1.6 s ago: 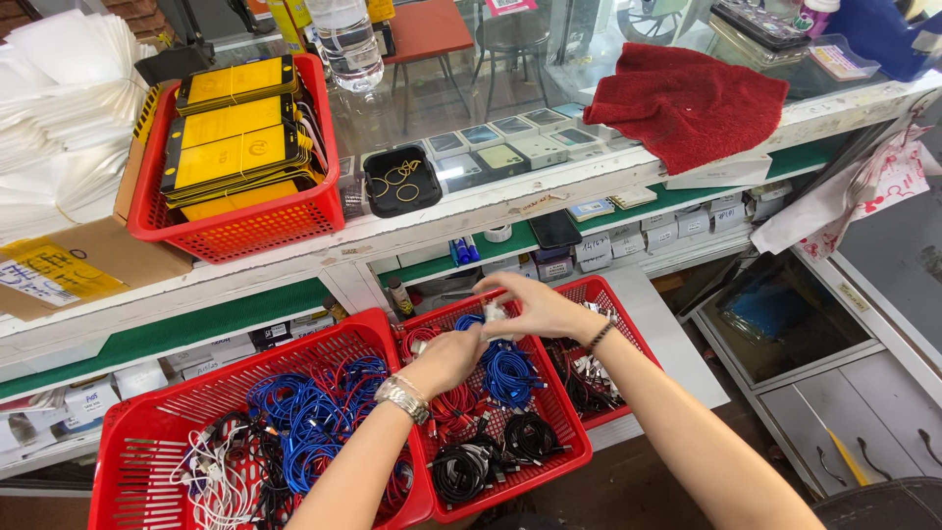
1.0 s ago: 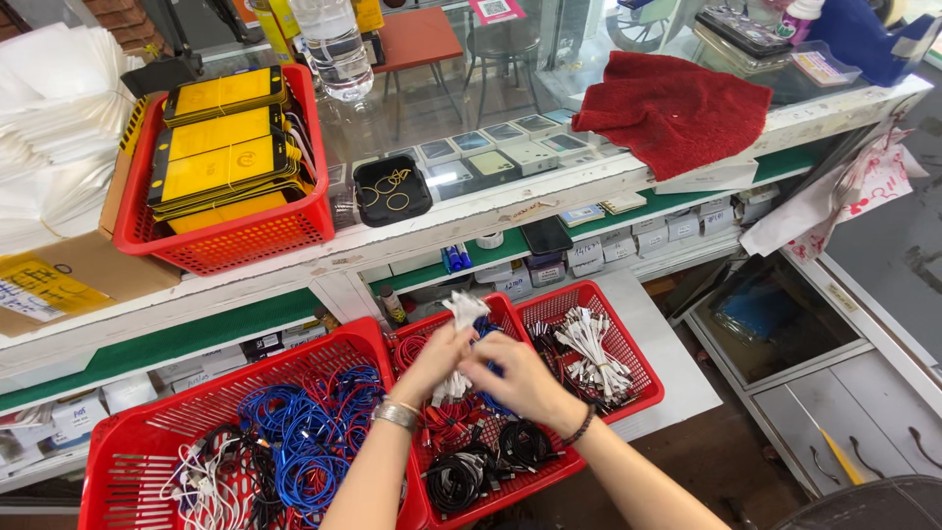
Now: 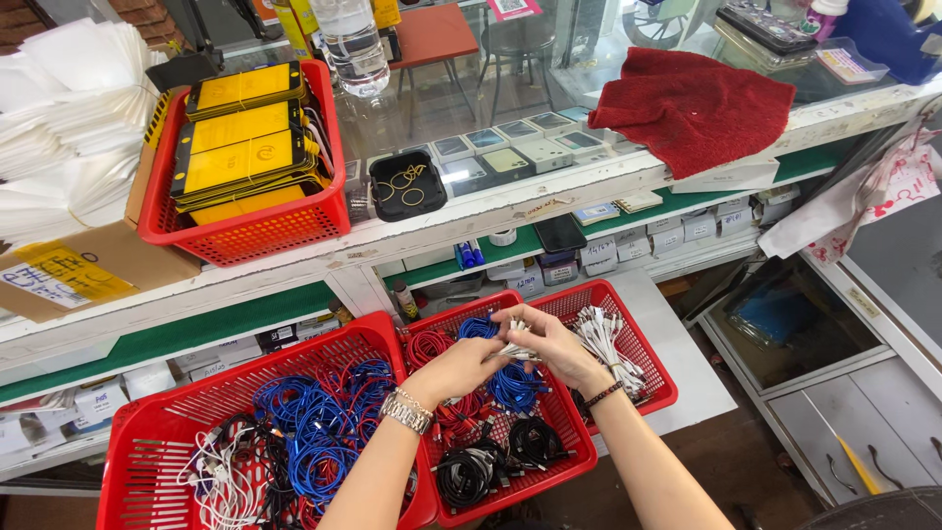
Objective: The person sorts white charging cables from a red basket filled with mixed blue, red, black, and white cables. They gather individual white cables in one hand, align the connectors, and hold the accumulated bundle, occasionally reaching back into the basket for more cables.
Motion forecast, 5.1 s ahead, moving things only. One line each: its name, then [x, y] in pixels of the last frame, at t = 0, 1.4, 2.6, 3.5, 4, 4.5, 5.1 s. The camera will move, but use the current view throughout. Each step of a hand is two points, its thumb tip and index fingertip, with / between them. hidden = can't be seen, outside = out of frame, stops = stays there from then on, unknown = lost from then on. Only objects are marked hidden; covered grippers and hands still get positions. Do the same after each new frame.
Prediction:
thick bundle of short white cables: [512, 342] [510, 350] [590, 328] [618, 311] [618, 326] [617, 343] [617, 343]
left hand: [508, 358]/[505, 360] [505, 359]/[504, 362] [580, 351]/[585, 359] [475, 344]/[491, 348] [481, 338]/[496, 340] [339, 370]/[356, 363] [238, 455]/[253, 445]
right hand: [506, 336]/[494, 313] [500, 345]/[494, 321] [590, 379]/[602, 337] [635, 320]/[637, 293] [558, 309]/[566, 284] [345, 375]/[341, 365] [271, 458]/[269, 446]

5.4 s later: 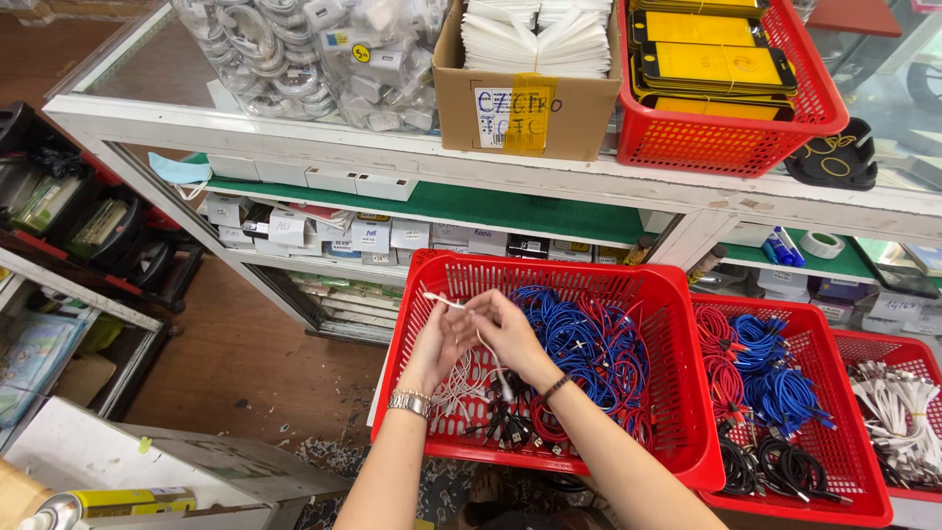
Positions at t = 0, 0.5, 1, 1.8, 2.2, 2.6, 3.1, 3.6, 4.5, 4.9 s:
small bunch of loose white charging cables: [459, 309] [458, 311] [446, 334] [418, 316] [458, 306] [420, 310] [419, 312] [463, 299] [410, 294] [397, 310]
left hand: [443, 298]/[476, 307] [442, 293]/[463, 289] [449, 314]/[452, 328] [428, 295]/[446, 301] [459, 279]/[477, 270] [424, 281]/[443, 294] [423, 287]/[437, 294] [459, 272]/[480, 259] [400, 254]/[417, 260] [391, 271]/[405, 277]
right hand: [475, 315]/[473, 308] [495, 337]/[485, 343] [544, 288]/[539, 286] [475, 348]/[477, 329] [477, 281]/[471, 281] [466, 326]/[471, 330] [477, 307]/[467, 300] [465, 286]/[468, 280] [463, 342]/[460, 340] [463, 340]/[465, 340]

